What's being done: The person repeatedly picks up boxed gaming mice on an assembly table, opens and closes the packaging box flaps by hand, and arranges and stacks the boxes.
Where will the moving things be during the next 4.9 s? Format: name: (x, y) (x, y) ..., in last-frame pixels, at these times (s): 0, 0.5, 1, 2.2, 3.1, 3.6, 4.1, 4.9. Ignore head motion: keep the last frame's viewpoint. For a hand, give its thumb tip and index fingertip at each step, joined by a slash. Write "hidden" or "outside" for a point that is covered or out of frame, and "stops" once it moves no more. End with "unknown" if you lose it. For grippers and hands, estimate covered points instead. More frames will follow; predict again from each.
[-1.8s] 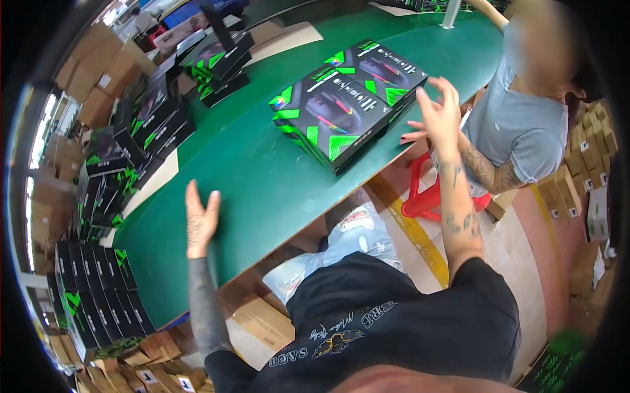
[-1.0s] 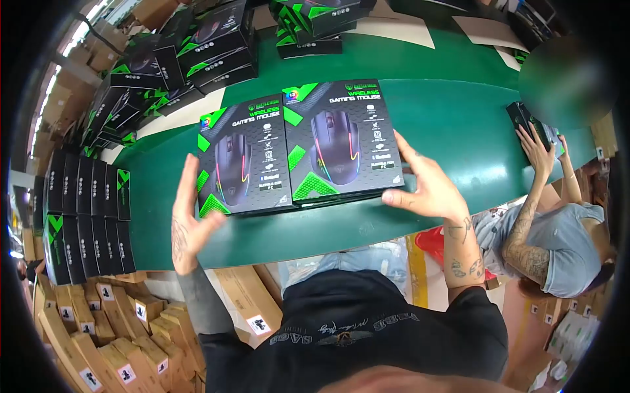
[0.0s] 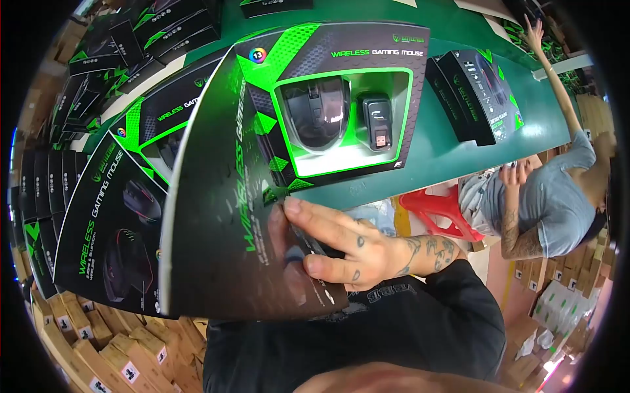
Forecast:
black and green gaming mouse box: (177, 133) (216, 139) (221, 127) hidden hidden hidden hidden hidden
black and green gaming mouse box: (335, 106) (326, 128) (323, 82) (326, 80) (337, 70) (351, 71) (352, 78) (395, 71)
black and green gaming mouse box: (386, 138) (386, 138) (386, 138) (386, 138) (230, 110) (214, 135) (218, 152) (197, 139)
black and green gaming mouse box: (317, 155) (317, 155) (317, 155) (317, 155) (317, 155) (317, 155) (317, 155) (317, 107)
left hand: (181, 203)/(167, 192) (185, 217)/(159, 208) (193, 176)/(168, 151) unknown
right hand: (310, 268)/(295, 260) (344, 218)/(405, 154) (382, 118)/(385, 91) (387, 116)/(390, 88) (407, 99)/(399, 80) (417, 103)/(399, 90) (415, 103)/(402, 90) (440, 106)/(410, 96)

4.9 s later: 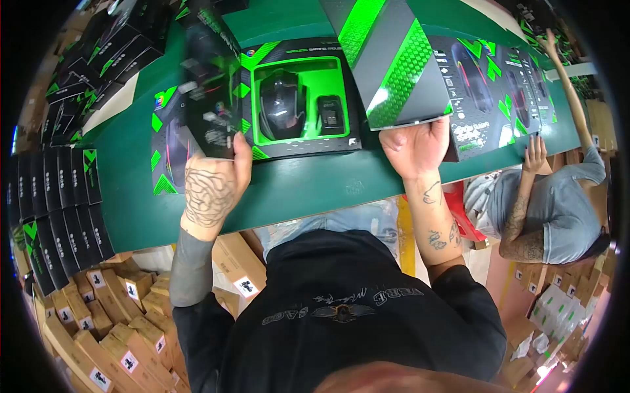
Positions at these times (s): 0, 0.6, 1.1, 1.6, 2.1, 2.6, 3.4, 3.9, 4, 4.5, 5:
black and green gaming mouse box: (392, 59) (415, 97) (325, 91) (301, 72) outside outside stops
black and green gaming mouse box: (175, 140) (175, 140) (199, 137) (197, 123) outside outside outside stops
black and green gaming mouse box: (300, 100) (285, 130) (305, 170) (309, 145) outside outside stops
black and green gaming mouse box: (471, 93) (471, 93) (471, 93) (471, 93) (471, 93) (471, 93) (471, 93) (267, 145) hidden hidden hidden
black and green gaming mouse box: (514, 90) (514, 90) (514, 90) (514, 90) (514, 90) (514, 90) (514, 90) (333, 102) (329, 104) (299, 123) (309, 107)
black and green gaming mouse box: hidden hidden hidden (555, 95) hidden hidden (517, 88) (436, 85) (437, 87) (446, 102) (479, 110)
left hand: (239, 144)/(237, 132) (255, 208)/(243, 188) (157, 153)/(136, 145) (167, 176)/(163, 139) outside outside (362, 48)/(352, 18) (174, 123)/(174, 114) unknown
right hand: (441, 100)/(407, 88) (441, 113)/(415, 93) (371, 145)/(378, 101) (348, 107)/(355, 76) unknown

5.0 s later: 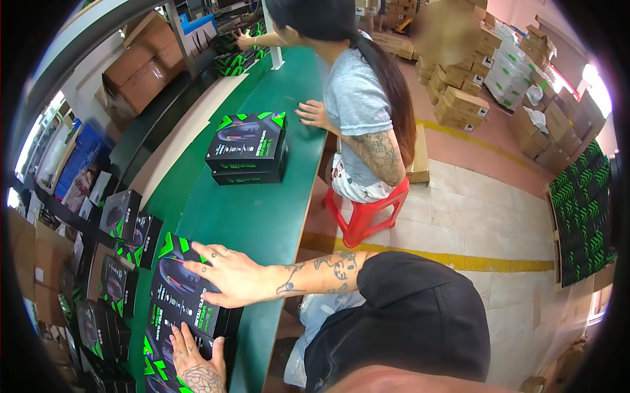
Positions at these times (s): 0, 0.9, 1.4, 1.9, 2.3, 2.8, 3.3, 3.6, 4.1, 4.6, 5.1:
black and green gaming mouse box: hidden hidden hidden outside outside outside (172, 389) (166, 391) outside (190, 373) (105, 358)
black and green gaming mouse box: (177, 349) (184, 347) (188, 355) (184, 347) (185, 346) (188, 344) (188, 344) (188, 344) (188, 344) (188, 344) (119, 298)
black and green gaming mouse box: (185, 280) (191, 278) (204, 264) (197, 281) (197, 280) (206, 275) (211, 268) (209, 256) (219, 234) (221, 243) (140, 207)
left hand: (213, 342)/(178, 326) outside outside (202, 384)/(177, 379) (202, 380)/(173, 380) outside/(171, 389) outside outside (192, 375)/(156, 365) outside outside/(108, 390)
right hand: (210, 294)/(191, 259) (209, 284)/(201, 247) (211, 279)/(198, 249) (220, 304)/(190, 275) (216, 297)/(196, 280) (213, 230)/(222, 233) (220, 259)/(205, 248) (223, 279)/(205, 259) (232, 264)/(219, 227) (224, 260)/(214, 236) (145, 217)/(139, 196)

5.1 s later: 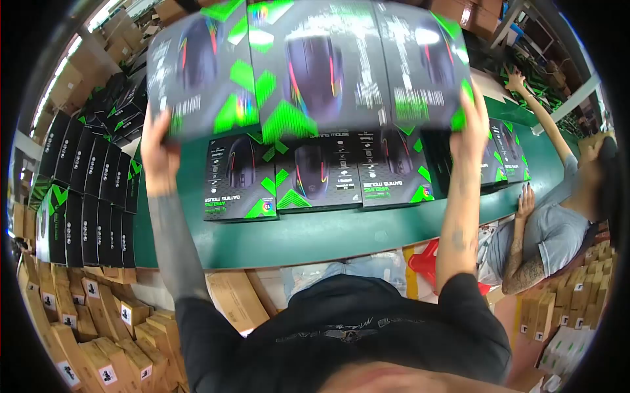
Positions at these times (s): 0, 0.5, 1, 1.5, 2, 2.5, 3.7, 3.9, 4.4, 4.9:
black and green gaming mouse box: (202, 74) (172, 68) (172, 68) (172, 68) (172, 68) (172, 68) (172, 68) (172, 68) hidden hidden
black and green gaming mouse box: (317, 69) (239, 46) (239, 46) (239, 46) (239, 46) (239, 46) (239, 46) (239, 46) hidden hidden
black and green gaming mouse box: (423, 67) (310, 26) (310, 26) (310, 26) (310, 26) (310, 26) (310, 26) (310, 26) hidden hidden
black and green gaming mouse box: (240, 177) (240, 177) (240, 177) (236, 180) (231, 182) (228, 184) (219, 178) (197, 174) outside (216, 52)
black and green gaming mouse box: (317, 172) (317, 172) (325, 164) (316, 171) (299, 183) (298, 182) (295, 177) (282, 170) outside hidden
black and green gaming mouse box: (396, 167) (396, 167) (392, 166) (389, 166) (377, 172) (367, 169) (368, 168) (377, 156) (397, 2) hidden
left hand: (167, 112)/(166, 90) (270, 176)/(266, 134) (308, 213)/(299, 164) (260, 198)/(258, 190) (257, 228)/(248, 211) (227, 230)/(203, 183) (205, 200)/(198, 185) (184, 205)/(178, 186) (184, 31)/(190, 26) (194, 55)/(187, 52)
right hand: (461, 92)/(462, 75) (413, 141)/(422, 121) (396, 202)/(413, 155) (409, 193)/(419, 165) (438, 186)/(432, 179) (388, 198)/(391, 182) (399, 186)/(408, 166) (408, 179)/(422, 153) (438, 9)/(442, 3) (522, 125)/(526, 123)

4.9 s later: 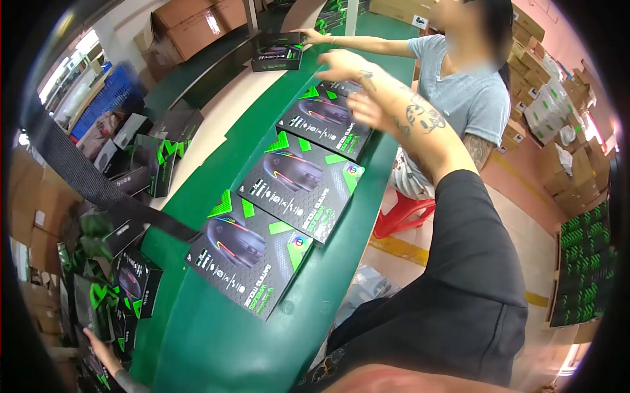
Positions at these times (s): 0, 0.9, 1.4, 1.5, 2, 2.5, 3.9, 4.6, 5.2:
black and green gaming mouse box: (251, 255) (251, 255) (212, 342) (209, 333) (202, 327) (194, 315) stops
black and green gaming mouse box: (300, 183) (300, 183) (252, 278) (252, 266) (240, 263) (235, 243) stops
black and green gaming mouse box: (325, 120) (325, 120) (274, 192) (275, 194) (271, 191) (278, 182) (268, 172) (260, 187) (276, 186)
black and green gaming mouse box: (345, 90) (392, 78) (318, 129) (311, 133) (305, 133) (326, 101) (296, 85) (293, 114) (293, 115)
black and green gaming mouse box: hidden (278, 282) (250, 355) (245, 370) hidden hidden hidden hidden hidden
black and green gaming mouse box: hidden (324, 217) (290, 293) (282, 309) (281, 312) hidden hidden hidden hidden
black and green gaming mouse box: hidden (358, 145) (312, 219) (312, 226) (310, 227) hidden hidden hidden hidden
left hand: (89, 330)/(84, 327) (201, 325)/(196, 315) (205, 379)/(203, 370) (203, 383)/(202, 375) (200, 387)/(195, 374) (314, 239)/(265, 216) (315, 188)/(235, 221) (323, 198)/(268, 187) (337, 150)/(309, 132)
right hand: (317, 78)/(320, 67) (351, 77)/(355, 82) (328, 121)/(330, 124) (328, 121)/(332, 128) (340, 116)/(325, 118) (292, 95)/(280, 99) (310, 75)/(294, 85) (301, 100)/(290, 93) (302, 97)/(289, 93)

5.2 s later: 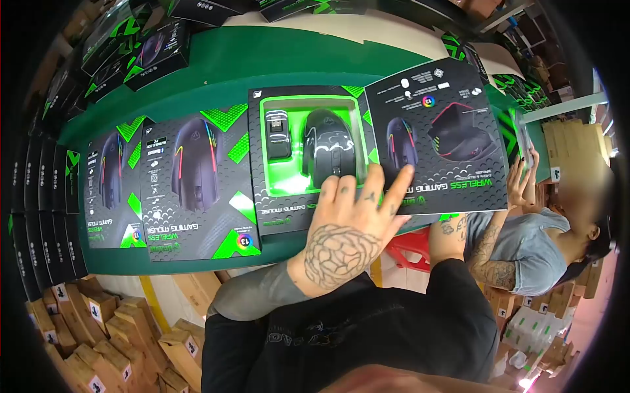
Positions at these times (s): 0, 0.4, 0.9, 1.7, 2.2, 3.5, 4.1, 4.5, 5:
black and green gaming mouse box: (114, 184) (114, 184) (114, 184) (114, 184) (114, 184) (104, 198) (115, 178) (69, 93) hidden
black and green gaming mouse box: (200, 185) (200, 185) (200, 189) (168, 194) (127, 213) (144, 278) (208, 181) (204, 81) outside
black and green gaming mouse box: (310, 157) (313, 157) (325, 173) (325, 173) (325, 173) (325, 173) (332, 161) (391, 85) outside
black and green gaming mouse box: (411, 162) (417, 162) (425, 161) hidden hidden (424, 158) (432, 172) (492, 132) (462, 91)
left hand: (400, 218)/(407, 170) (411, 219)/(414, 170) (199, 267)/(155, 209) (267, 245)/(259, 199) (204, 293)/(152, 245) (128, 242)/(102, 208) (95, 201)/(93, 176) (57, 132)/(59, 109) (352, 52)/(381, 22)
right hand: (437, 116)/(432, 98) (438, 115)/(430, 102) (452, 111)/(439, 101) (447, 109)/(426, 108) (440, 112)/(425, 112) (429, 110)/(409, 107) (457, 175)/(450, 148) (495, 135)/(487, 112) (490, 112)/(485, 92)

